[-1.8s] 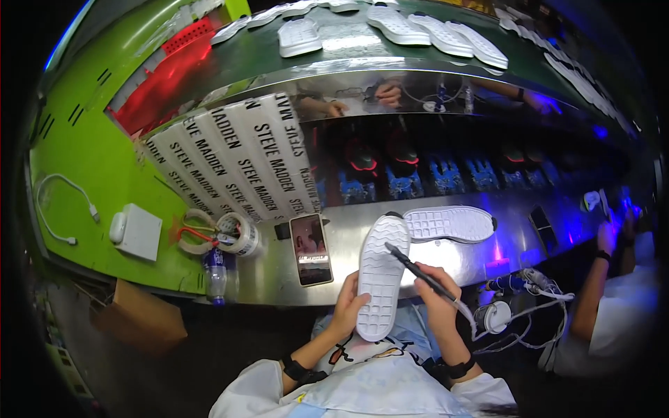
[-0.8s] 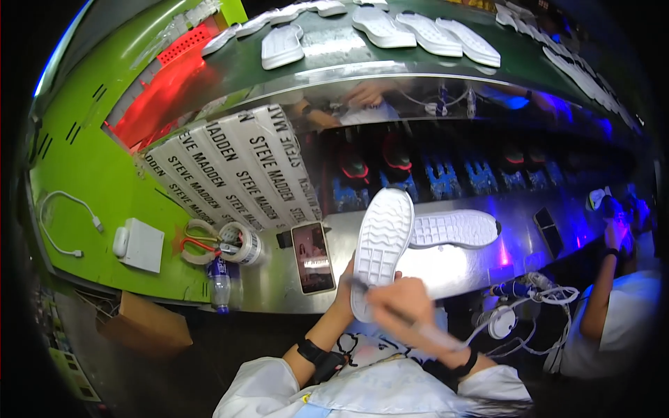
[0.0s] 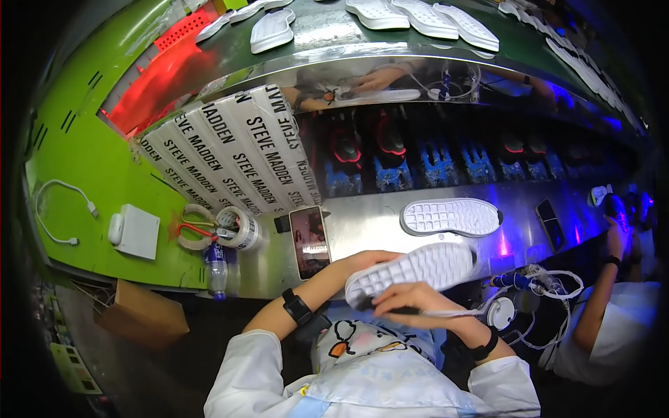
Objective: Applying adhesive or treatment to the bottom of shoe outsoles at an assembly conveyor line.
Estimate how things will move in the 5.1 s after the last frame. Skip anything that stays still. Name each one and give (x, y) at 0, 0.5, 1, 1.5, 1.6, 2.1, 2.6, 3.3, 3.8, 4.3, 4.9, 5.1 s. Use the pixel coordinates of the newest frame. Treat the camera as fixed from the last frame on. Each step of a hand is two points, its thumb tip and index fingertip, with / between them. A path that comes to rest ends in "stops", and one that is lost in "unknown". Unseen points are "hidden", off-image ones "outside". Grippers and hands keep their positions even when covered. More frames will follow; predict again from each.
black adhesive brush with hose: (399, 309) (425, 280) (388, 305) (401, 303) (402, 298) (418, 303) (472, 271) (460, 256) (445, 294) (404, 315) (398, 303) (403, 317)
white shoe outsole: (411, 274) (396, 248) (383, 241) (387, 227) (399, 223) (418, 265) (397, 251) (157, 76) stops
white shoe outsole: (272, 30) (272, 30) (272, 30) (272, 30) (272, 30) (272, 30) (272, 30) (226, 46) (363, 229) (405, 257) (412, 256) (405, 292)
left hand: (397, 255)/(411, 263) (373, 247)/(405, 244) (363, 238)/(396, 226) (360, 220)/(402, 220) (372, 218)/(413, 225) (415, 247)/(426, 256) (404, 235)/(418, 245) (218, 58)/(205, 60) (331, 247)/(377, 246) (378, 256)/(409, 258) (391, 236)/(414, 246) (404, 281)/(412, 291)
right hand: (391, 320)/(382, 316) (416, 290)/(412, 280) (377, 303)/(372, 296) (394, 300)/(387, 305) (394, 296)/(389, 298) (405, 302)/(402, 300) (463, 270)/(457, 273) (454, 268)/(463, 257) (449, 305)/(451, 295) (396, 309)/(393, 303) (392, 310)/(382, 302) (402, 324)/(391, 317)

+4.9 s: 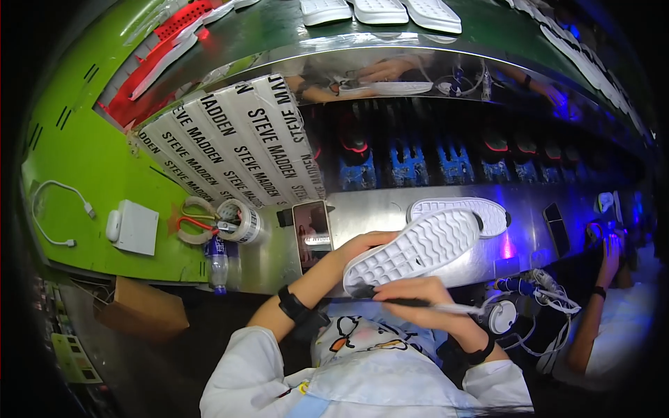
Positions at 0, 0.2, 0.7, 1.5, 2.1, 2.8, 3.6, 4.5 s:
black adhesive brush with hose: (397, 300) (401, 314) (427, 254) (415, 300) (419, 305) (500, 264) (457, 256) (421, 271)
white shoe outsole: (412, 254) (404, 289) (393, 246) (407, 228) (426, 268) (230, 52) (165, 57) (165, 57)
white shoe outsole: (325, 10) (325, 10) (325, 10) (325, 10) (325, 10) (325, 10) (284, 8) (395, 252)
left hand: (391, 231)/(414, 241) (402, 277)/(411, 286) (371, 242)/(406, 238) (384, 220)/(423, 225) (420, 250)/(426, 259) (240, 92)/(272, 74) (279, 17)/(259, 30) (366, 247)/(395, 247)
right hand: (391, 308)/(381, 299) (400, 322)/(389, 314) (412, 257)/(414, 247) (401, 297)/(395, 298) (411, 308)/(411, 306) (523, 277)/(499, 271) (457, 265)/(457, 250) (402, 289)/(403, 279)

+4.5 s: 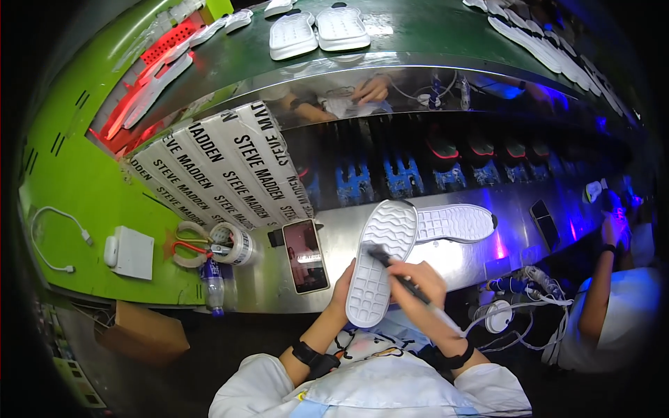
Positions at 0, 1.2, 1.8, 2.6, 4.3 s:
black adhesive brush with hose: (402, 278) (425, 273) (396, 284) (400, 304) (449, 295)
white shoe outsole: (379, 263) (390, 252) (374, 236) (416, 252) (151, 82)
white shoe outsole: (293, 34) (293, 34) (293, 34) (293, 34) (305, 208)
left hand: (352, 261)/(379, 259) (359, 234)/(395, 237) (348, 233)/(390, 221) (396, 236)/(423, 245) (266, 241)/(301, 226)
right hand: (386, 296)/(385, 287) (419, 282)/(416, 271) (374, 294)/(369, 282) (384, 305)/(385, 303) (440, 305)/(442, 288)

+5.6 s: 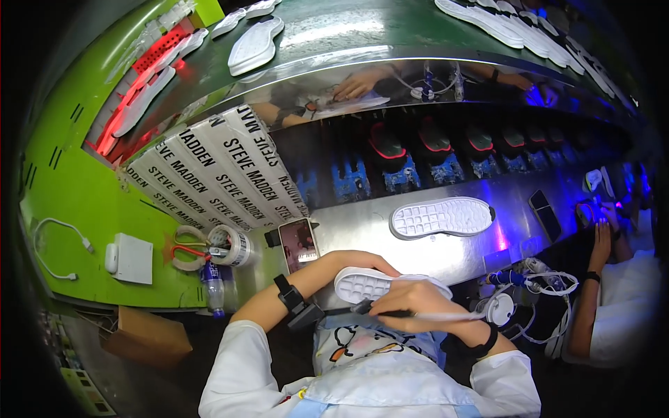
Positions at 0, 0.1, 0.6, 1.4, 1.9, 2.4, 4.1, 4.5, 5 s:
black adhesive brush with hose: (391, 311) (403, 309) (397, 267) (391, 293) (411, 296) (432, 287) (479, 255) (391, 319) (385, 324)
white shoe outsole: (390, 288) (391, 285) (374, 250) (378, 230) (408, 258) (395, 269) (140, 96) stops
white shoe outsole: (255, 45) (255, 45) (255, 45) (255, 45) (255, 45) (255, 45) (311, 193) (393, 261) (377, 236)
left hand: (394, 270)/(399, 280) (393, 277)/(395, 288) (350, 248)/(383, 238) (353, 222)/(393, 220) (395, 240)/(412, 251) (404, 250)/(406, 261) (287, 213)/(320, 198) (367, 261)/(396, 257) (348, 234)/(384, 233)
right hand: (387, 316)/(376, 310) (396, 313)/(386, 307) (386, 268)/(384, 257) (387, 282)/(378, 287) (394, 297)/(389, 298) (414, 291)/(409, 292) (476, 270)/(477, 251) (398, 306)/(392, 298) (381, 325)/(372, 316)

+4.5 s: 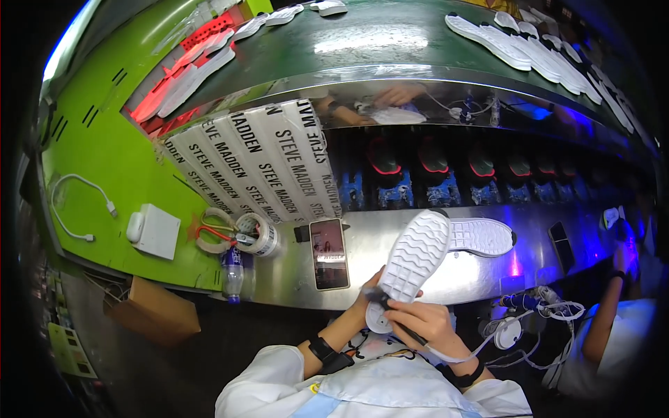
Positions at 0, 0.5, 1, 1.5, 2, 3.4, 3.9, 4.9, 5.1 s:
black adhesive brush with hose: (401, 322) (396, 326) (418, 319) (446, 272) (415, 302) (460, 308) (502, 280) (404, 317) (395, 328)
white shoe outsole: (409, 269) (398, 242) (413, 299) (409, 259) (399, 242) (363, 149) (205, 60) stops
white shoe outsole: (487, 42) (487, 42) (487, 42) (487, 42) (487, 42) (487, 42) (459, 29) (403, 272) (402, 251)
left hand: (383, 267)/(411, 266) (370, 238)/(404, 241) (423, 282)/(426, 295) (388, 252)/(423, 246) (382, 235)/(419, 234) (342, 141)/(379, 139) (496, 60)/(485, 42) (376, 265)/(401, 266) (374, 249)/(408, 251)
right hand: (410, 310)/(406, 301) (392, 327)/(385, 316) (412, 329)/(403, 321) (427, 279)/(426, 267) (396, 310)/(391, 302) (484, 306)/(466, 305) (492, 286)/(502, 270) (408, 306)/(408, 298) (396, 321)/(392, 311)

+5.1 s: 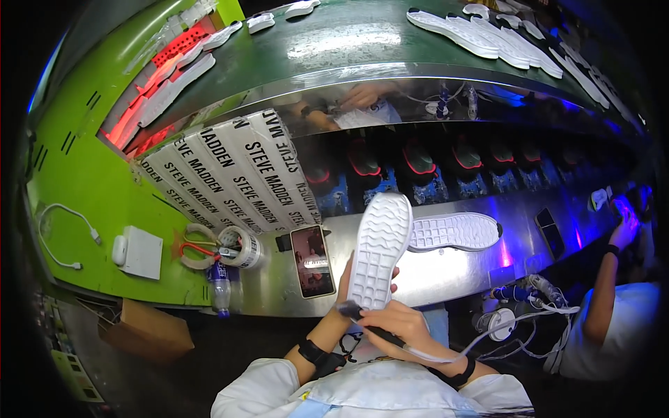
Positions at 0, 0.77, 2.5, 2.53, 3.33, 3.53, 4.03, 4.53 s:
black adhesive brush with hose: (376, 329) (441, 307) (439, 310) (448, 308) (483, 268) (507, 269) (502, 276) (400, 315)
white shoe outsole: (377, 254) (400, 282) (412, 279) (410, 280) (262, 49) stops
white shoe outsole: (453, 33) (453, 33) (453, 33) (453, 33) (453, 33) (416, 28) (395, 68) (399, 274)
left hand: (350, 255)/(384, 253) (388, 257)/(413, 276) (421, 260)/(426, 267) (421, 259)/(425, 269) (443, 52)/(439, 24) (452, 52)/(426, 31) (355, 66)/(359, 60) (373, 271)/(400, 269)
right hand: (377, 322)/(371, 313) (430, 319)/(423, 310) (427, 310)/(422, 308) (433, 311)/(428, 310) (474, 275)/(483, 260) (501, 279)/(510, 265) (500, 287)/(505, 273) (392, 316)/(392, 306)

